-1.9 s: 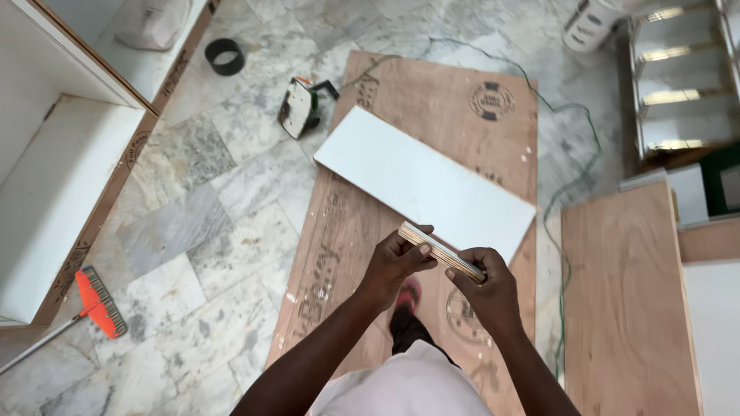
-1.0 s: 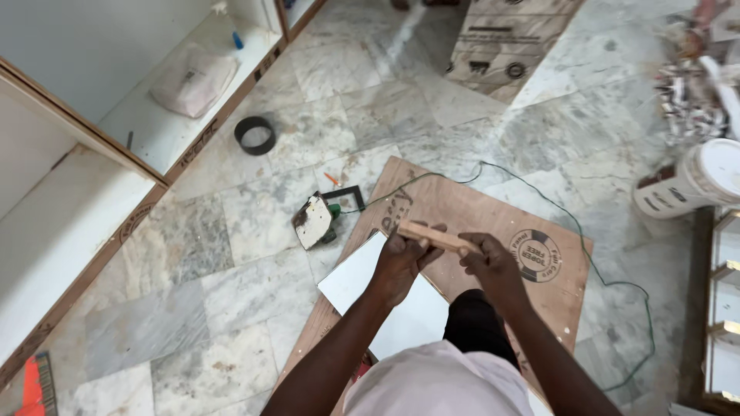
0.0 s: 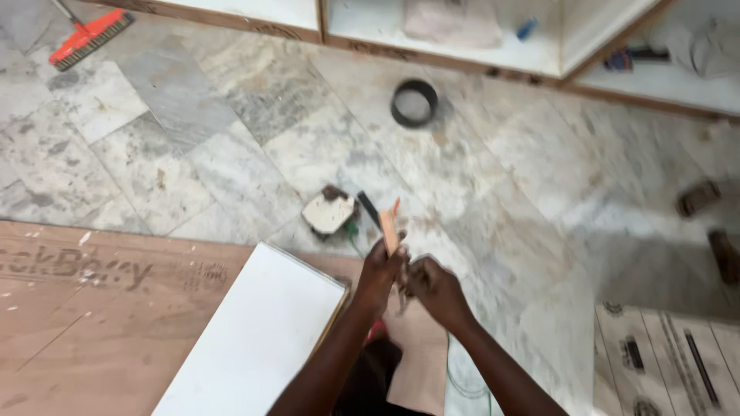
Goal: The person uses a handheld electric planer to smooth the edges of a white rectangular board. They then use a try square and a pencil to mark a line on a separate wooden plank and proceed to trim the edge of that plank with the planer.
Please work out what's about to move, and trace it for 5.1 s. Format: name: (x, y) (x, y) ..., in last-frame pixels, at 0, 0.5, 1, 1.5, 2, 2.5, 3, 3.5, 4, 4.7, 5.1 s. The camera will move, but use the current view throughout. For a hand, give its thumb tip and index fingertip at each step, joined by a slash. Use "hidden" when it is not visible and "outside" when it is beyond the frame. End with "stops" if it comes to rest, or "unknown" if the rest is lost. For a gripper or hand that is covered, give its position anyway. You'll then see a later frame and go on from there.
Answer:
small plywood strip: (391, 237) (309, 224) (305, 204) (335, 264) (399, 403) outside (364, 389) (370, 364) (378, 376) (380, 401) (367, 410)
green power saw with white base plate: (331, 213) (331, 213) (325, 188) (352, 225) (380, 359) (371, 383) (371, 369) (375, 390) (375, 391) (391, 393) (392, 389)
left hand: (404, 247)/(404, 234) (322, 229)/(317, 227) (321, 200)/(321, 206) (345, 250)/(351, 261) (400, 382)/(396, 382) (389, 403)/outside (374, 387)/(367, 394) (375, 370)/(367, 366) (393, 381)/(376, 379) (356, 398)/(358, 397) (341, 393)/outside
right hand: (406, 276)/(412, 275) (379, 199)/(379, 202) (347, 177)/(348, 184) (376, 210)/(372, 213) (393, 335)/(393, 337) (381, 364)/(383, 365) (398, 367)/(398, 360) (407, 380)/(405, 374) (417, 392)/(409, 384) (427, 398)/(425, 394) (438, 403)/(438, 394)

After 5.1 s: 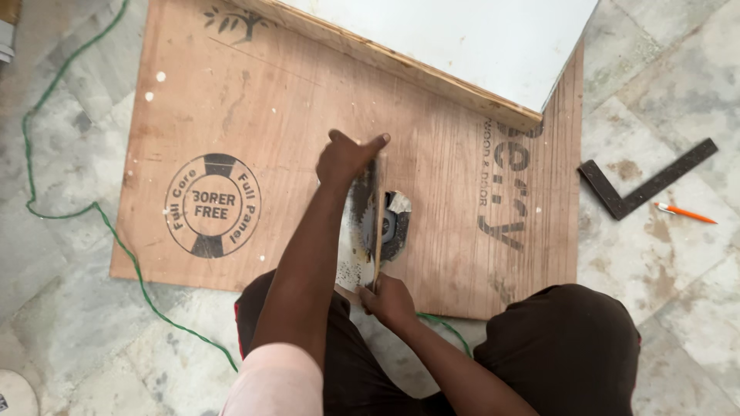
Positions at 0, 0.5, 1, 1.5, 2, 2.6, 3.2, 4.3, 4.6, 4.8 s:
small plywood strip: (361, 176) (353, 142) (346, 188) (415, 180) (412, 178) (402, 164) (403, 184) stops
green power saw with white base plate: (376, 222) (384, 212) (428, 166) (430, 175) (415, 164) (417, 168) (415, 160) (407, 154) stops
left hand: (382, 143)/(330, 137) (359, 158)/(348, 162) (421, 177)/(414, 158) (424, 191)/(409, 142) (425, 184)/(412, 142) (407, 172)/(401, 150) (400, 193)/(400, 178) (418, 174)/(403, 179) (407, 192)/(406, 179) (404, 192)/(404, 178)
right hand: (359, 289)/(368, 291) (374, 276)/(383, 273) (386, 253)/(389, 222) (465, 219)/(467, 214) (480, 158)/(485, 154) (432, 172)/(427, 169) (419, 161)/(416, 161) (421, 153)/(419, 151) (419, 154)/(417, 161) (416, 154)/(416, 152)

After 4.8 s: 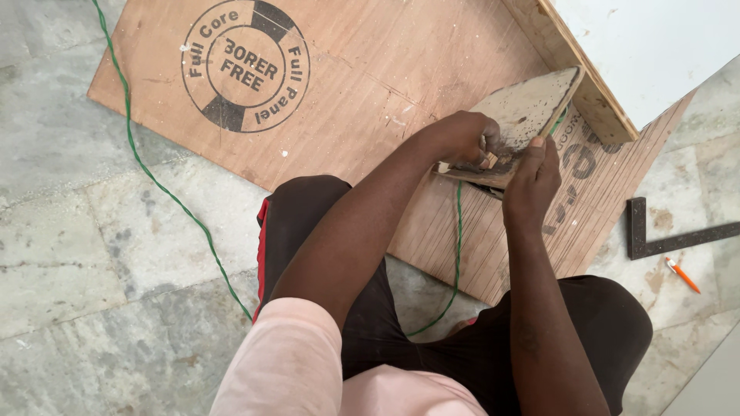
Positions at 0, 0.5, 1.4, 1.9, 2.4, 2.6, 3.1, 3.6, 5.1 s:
left hand: (484, 168)/(491, 152) (495, 164)/(492, 153) (499, 160)/(482, 156) (497, 164)/(478, 157) (505, 145)/(473, 153) (502, 136)/(469, 145) (495, 129)/(471, 151) (513, 153)/(476, 158) (488, 167)/(456, 155)
right hand: (541, 141)/(531, 135) (541, 141)/(528, 135) (542, 138)/(522, 142) (541, 140)/(522, 139) (541, 143)/(527, 136) (541, 143)/(528, 136) (543, 140)/(523, 141) (545, 139)/(523, 141) (527, 150)/(525, 144)

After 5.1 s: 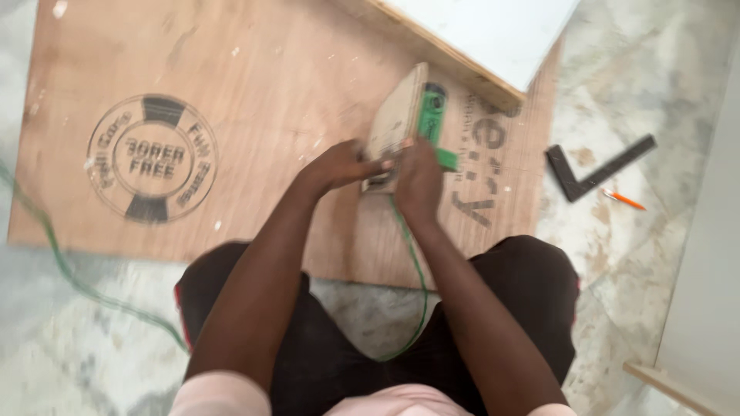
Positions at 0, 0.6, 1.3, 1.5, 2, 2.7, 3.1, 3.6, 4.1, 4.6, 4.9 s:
small plywood strip: hidden hidden (361, 166) (364, 166) (370, 165) (379, 165) (384, 157) (381, 154) hidden hidden hidden
green power saw with white base plate: (412, 127) (449, 122) (457, 124) (450, 122) (445, 124) (409, 125) (398, 118) (396, 115) (397, 120) stops
left hand: (388, 169)/(363, 167) (374, 152)/(363, 159) (377, 138)/(373, 155) (377, 135)/(370, 154) (379, 137)/(369, 159) (372, 132)/(367, 159) (381, 138)/(372, 153) (392, 131)/(375, 148) (410, 165)/(374, 140) (411, 162)/(369, 133) (411, 163)/(368, 133)
right hand: (408, 143)/(410, 137) (406, 134)/(420, 116) (412, 132)/(426, 116) (411, 135)/(423, 117) (412, 138)/(422, 118) (412, 137)/(417, 128) (414, 125)/(404, 133) (412, 124)/(404, 126) (400, 122)/(398, 121) (415, 136)/(409, 131) (411, 141)/(410, 148)

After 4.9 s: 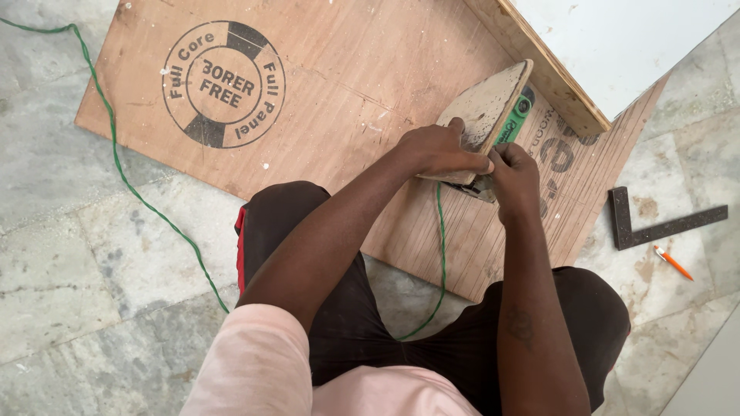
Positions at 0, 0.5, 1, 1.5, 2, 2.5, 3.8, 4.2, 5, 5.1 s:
small plywood strip: hidden hidden hidden hidden hidden hidden hidden (428, 144) (389, 154) (388, 151)
green power saw with white base plate: (488, 127) (494, 131) (499, 134) (504, 135) (504, 136) (497, 134) (496, 130) (484, 127) (495, 134) (511, 145)
left hand: (485, 173)/(446, 128) (482, 177)/(449, 137) (474, 180)/(446, 137) (471, 179)/(447, 140) (466, 181)/(448, 142) (466, 169)/(443, 132) (459, 171)/(439, 131) (447, 126)/(439, 135) (400, 114)/(407, 98) (421, 128)/(419, 109)
right hand: (489, 150)/(485, 156) (495, 157)/(512, 163) (490, 162)/(513, 170) (485, 162)/(507, 170) (483, 167)/(509, 170) (493, 156)/(496, 162) (477, 163)/(509, 158) (506, 138)/(515, 143) (536, 156)/(533, 165) (564, 171)/(554, 179)

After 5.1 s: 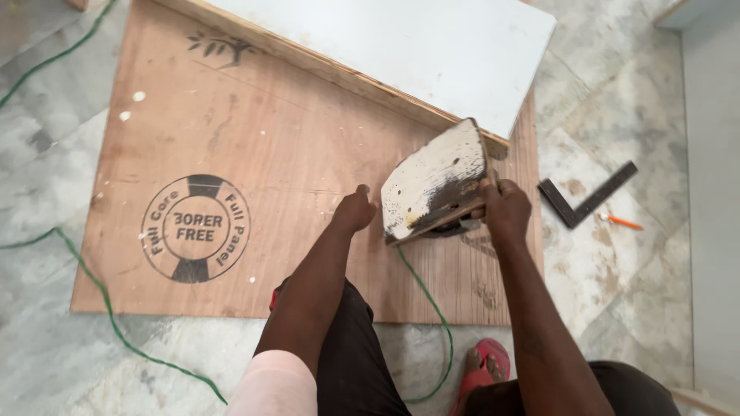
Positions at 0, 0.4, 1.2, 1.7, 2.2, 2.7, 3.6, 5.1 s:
small plywood strip: (354, 229) (350, 223) (350, 223) (350, 223) (336, 218) (323, 213) (283, 248) (283, 248)
green power saw with white base plate: (437, 183) (493, 234) (558, 245) (592, 267) (605, 288) stops
white rectangular board: (405, 49) (405, 49) (405, 49) (405, 49) (405, 49) (405, 49) (405, 49) (385, 1)
left hand: (371, 200)/(364, 187) (441, 227)/(437, 234) (560, 241)/(557, 246) (634, 295)/(629, 300) (334, 240)/(341, 225) (327, 232)/(309, 207) (251, 268)/(225, 262) (410, 115)/(405, 133)
right hand: (486, 184)/(484, 193) (570, 233)/(560, 243) (616, 278)/(611, 279) (628, 311)/(620, 313) (573, 307)/(588, 309) (599, 330)/(614, 332) (559, 246)/(561, 238) (485, 157)/(499, 152)

